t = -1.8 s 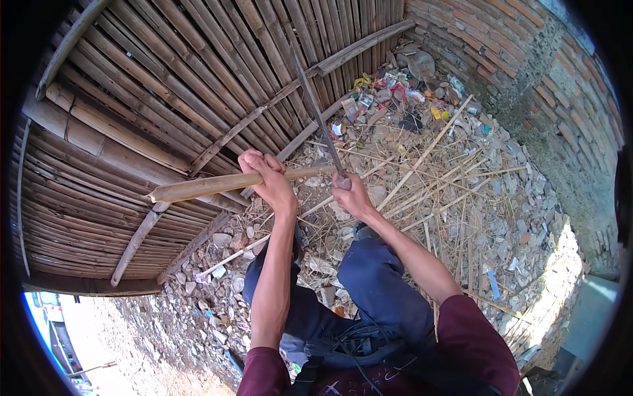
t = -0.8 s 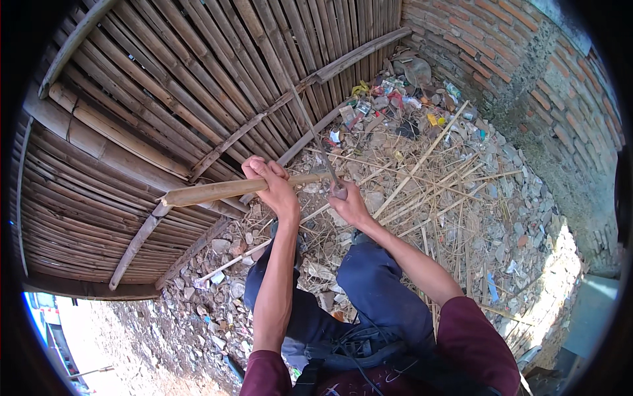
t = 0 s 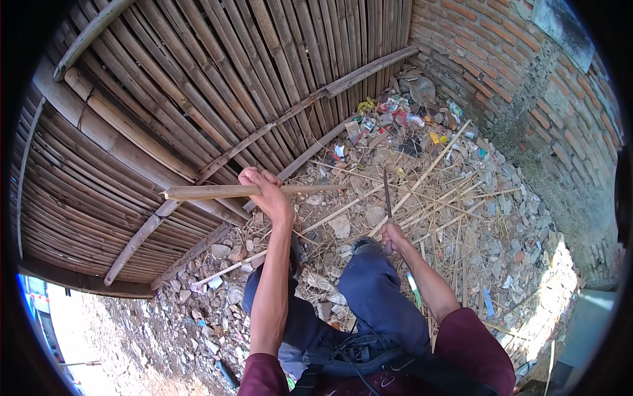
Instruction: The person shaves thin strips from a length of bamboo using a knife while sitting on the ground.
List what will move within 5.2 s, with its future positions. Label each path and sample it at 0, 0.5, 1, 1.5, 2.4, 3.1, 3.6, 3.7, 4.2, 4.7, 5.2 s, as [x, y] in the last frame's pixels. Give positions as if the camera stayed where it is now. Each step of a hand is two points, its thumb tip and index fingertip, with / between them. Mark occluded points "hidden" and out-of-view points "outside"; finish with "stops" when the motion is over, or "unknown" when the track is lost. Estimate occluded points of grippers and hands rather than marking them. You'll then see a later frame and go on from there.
split bamboo strip: [255, 190] [269, 181] [272, 175] [276, 183] [254, 200] [248, 192] [265, 191] [267, 190] [270, 193] [269, 196] [268, 203]
long dark machete: [388, 203] [324, 192] [331, 192] [398, 180] [315, 193] [393, 197] [474, 284] [490, 296] [514, 330] [521, 320] [521, 320]
left hand: [247, 174]/[258, 175] [260, 163]/[270, 164] [262, 160]/[271, 162] [266, 165]/[275, 166] [247, 177]/[258, 179] [240, 177]/[250, 176] [257, 171]/[266, 176] [261, 169]/[270, 176] [258, 171]/[266, 176] [249, 177]/[258, 181] [248, 183]/[256, 187]
right hand: [380, 229]/[382, 232] [347, 227]/[350, 227] [352, 229]/[354, 228] [399, 238]/[403, 239] [344, 222]/[345, 220] [396, 225]/[395, 232] [466, 293]/[462, 300] [480, 304]/[473, 311] [504, 340]/[498, 342] [479, 342]/[482, 346] [452, 323]/[455, 325]

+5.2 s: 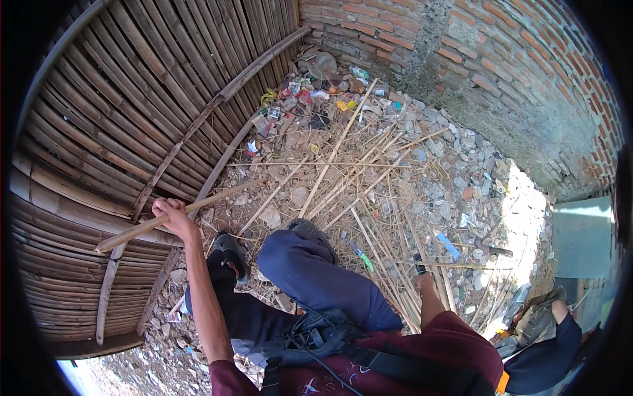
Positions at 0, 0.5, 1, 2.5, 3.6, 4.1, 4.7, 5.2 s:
split bamboo strip: [176, 213] [177, 219] [175, 221] [192, 280] [206, 278] [221, 201] [219, 197] [232, 190]
small green-handled knife: [363, 257] [363, 257] [363, 257] [364, 201] [241, 171] [248, 151] [230, 171] [245, 173]
left hand: [155, 201]/[163, 203] [153, 209]/[160, 207] [154, 210]/[161, 208] [178, 282]/[191, 262] [213, 352]/[225, 310] [221, 247]/[214, 238] [220, 197]/[231, 206] [239, 199]/[239, 206]
right hand: [415, 275]/[420, 276] [410, 273]/[420, 271] [379, 269]/[390, 258] [363, 218]/[363, 213] [217, 214]/[230, 185] [230, 195]/[241, 173] [246, 175]/[244, 164] [262, 168]/[256, 167]

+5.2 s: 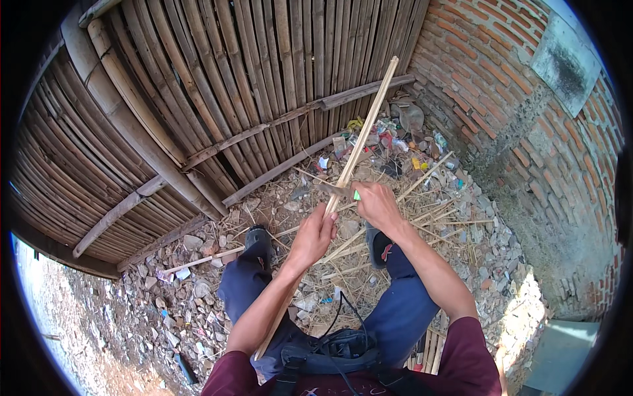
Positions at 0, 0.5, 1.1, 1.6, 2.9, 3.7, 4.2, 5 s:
split bamboo strip: [331, 203] [336, 204] [325, 237] [310, 238] [320, 240] [319, 234] [319, 237] [314, 239]
small green-handled knife: [345, 192] [348, 191] [405, 160] [337, 223] [335, 233] stops
left hand: [335, 215]/[330, 220] [334, 223]/[327, 224] [322, 261]/[315, 263] [308, 246]/[316, 258] [314, 270]/[320, 281] [314, 271]/[319, 282] [315, 275]/[319, 287] [310, 281]/[314, 292]
right hand: [363, 196]/[357, 192] [361, 194]/[357, 188] [407, 168]/[407, 161] [342, 235]/[348, 223] [348, 243]/[347, 239] [350, 243]/[357, 233] [350, 242]/[359, 242] [350, 249]/[352, 231]

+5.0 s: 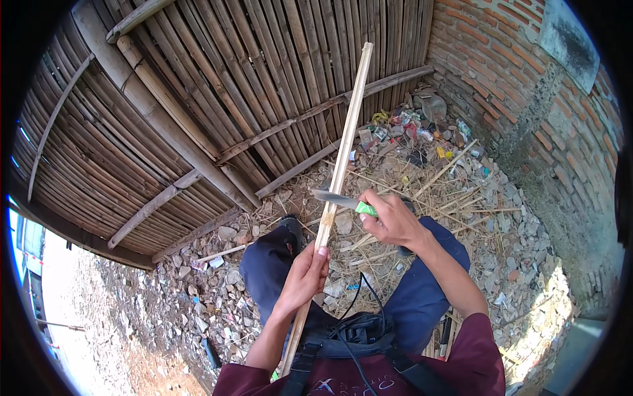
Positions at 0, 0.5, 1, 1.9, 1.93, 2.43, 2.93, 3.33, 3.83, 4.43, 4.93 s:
split bamboo strip: [329, 209] [325, 210] [325, 210] [326, 211] [327, 211] [324, 225] [327, 215] [333, 225] [327, 222] [335, 225] [334, 230]
small green-handled knife: [352, 204] [347, 208] [346, 212] [342, 211] [343, 211] [417, 147] [332, 229] [367, 181] [353, 201] [360, 192] [352, 202]
left hand: [325, 247]/[329, 259] [321, 245]/[327, 258] [322, 247]/[327, 259] [322, 250]/[325, 263] [322, 250]/[325, 263] [313, 271]/[316, 285] [316, 258]/[320, 273] [318, 271]/[321, 286] [309, 269]/[311, 287] [314, 277]/[315, 294] [314, 283]/[315, 299]
right hand: [363, 219]/[366, 203] [360, 223]/[363, 212] [358, 224]/[364, 216] [355, 223]/[362, 213] [355, 222]/[362, 213] [410, 159]/[411, 161] [345, 237]/[352, 228] [378, 195]/[382, 193] [361, 219]/[369, 213] [369, 207]/[375, 203] [364, 208]/[371, 203]

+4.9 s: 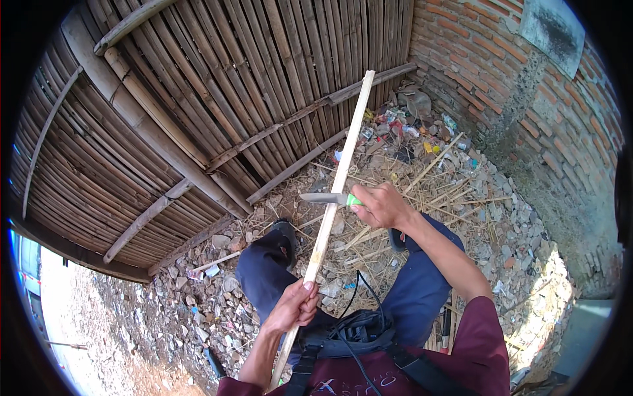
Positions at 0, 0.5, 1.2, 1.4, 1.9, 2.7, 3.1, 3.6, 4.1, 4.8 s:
split bamboo strip: [325, 228] [321, 226] [328, 227] [327, 222] [342, 215] [340, 221] [338, 222] [333, 220] [339, 224] [338, 225]
small green-handled knife: [341, 199] [334, 212] [349, 188] [348, 191] [359, 185] [364, 184] [369, 178] [364, 177] [367, 169] [365, 180]
left hand: [310, 281]/[312, 297] [305, 283]/[307, 298] [311, 278]/[315, 295] [312, 274]/[318, 291] [326, 272]/[327, 289] [325, 283]/[326, 296] [323, 285]/[322, 298] [321, 284]/[319, 296] [324, 286]/[322, 296] [320, 286]/[321, 305]
right hand: [354, 205]/[360, 199] [348, 216]/[356, 210] [357, 200]/[359, 188] [356, 206]/[353, 193] [372, 185]/[363, 176] [380, 182]/[366, 172] [381, 183]/[375, 180] [377, 180]/[367, 176] [380, 172]/[370, 166] [379, 177]/[367, 169]

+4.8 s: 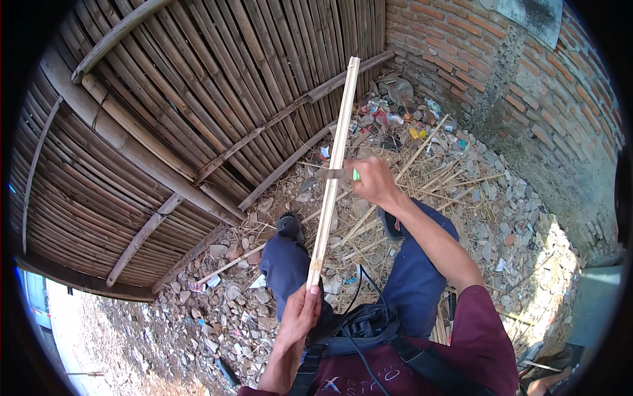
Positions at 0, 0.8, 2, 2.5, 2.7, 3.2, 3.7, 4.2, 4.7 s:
split bamboo strip: [324, 223] [331, 228] [332, 238] [324, 242] [324, 243] [326, 248] [325, 228] [307, 210] [316, 209]
small green-handled knife: [347, 174] [361, 134] [380, 122] [370, 134] [366, 142] [383, 129] [399, 130] [333, 204] [328, 217]
left hand: [313, 286]/[317, 305] [313, 294]/[314, 311] [308, 304]/[309, 319] [301, 305]/[302, 320] [302, 306]/[302, 321] [301, 307]/[301, 321] [303, 283]/[316, 295] [304, 262]/[312, 272] [313, 265]/[310, 271]
right hand: [361, 170]/[348, 164] [367, 149]/[361, 145] [375, 143]/[372, 144] [377, 141]/[375, 141] [377, 139]/[376, 138] [390, 127]/[389, 129] [397, 135]/[395, 124] [347, 198]/[341, 195] [341, 205]/[339, 201]

